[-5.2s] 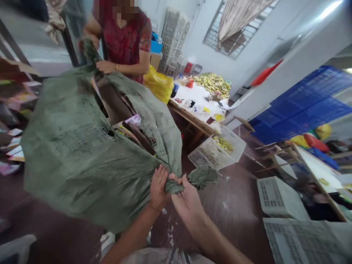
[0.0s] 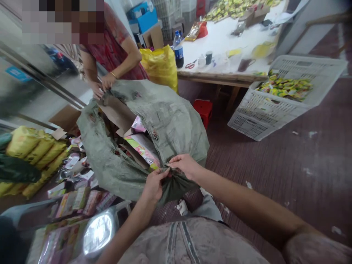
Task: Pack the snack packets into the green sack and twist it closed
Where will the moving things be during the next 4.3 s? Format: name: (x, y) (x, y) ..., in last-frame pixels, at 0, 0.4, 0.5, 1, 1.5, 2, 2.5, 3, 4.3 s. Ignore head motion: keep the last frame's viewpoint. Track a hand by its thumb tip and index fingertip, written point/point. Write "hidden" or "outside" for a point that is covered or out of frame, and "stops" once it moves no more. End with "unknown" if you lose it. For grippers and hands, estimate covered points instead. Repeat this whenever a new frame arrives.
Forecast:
large green woven sack: (144, 139) (145, 140) (148, 138) (147, 130) (147, 132) (146, 131) (141, 132) stops
left hand: (171, 171)/(167, 171) (173, 172)/(166, 175) (171, 174)/(166, 175) (164, 175)/(163, 173) (162, 176)/(162, 170) (160, 171)/(157, 168) (157, 169)/(155, 166) (161, 169)/(158, 167) (162, 173)/(158, 171)
right hand: (165, 166)/(168, 165) (170, 177)/(166, 174) (171, 174)/(168, 175) (168, 176)/(162, 171) (166, 169)/(163, 169) (164, 164)/(161, 163) (162, 163)/(153, 162) (165, 166)/(161, 164) (165, 166)/(162, 166)

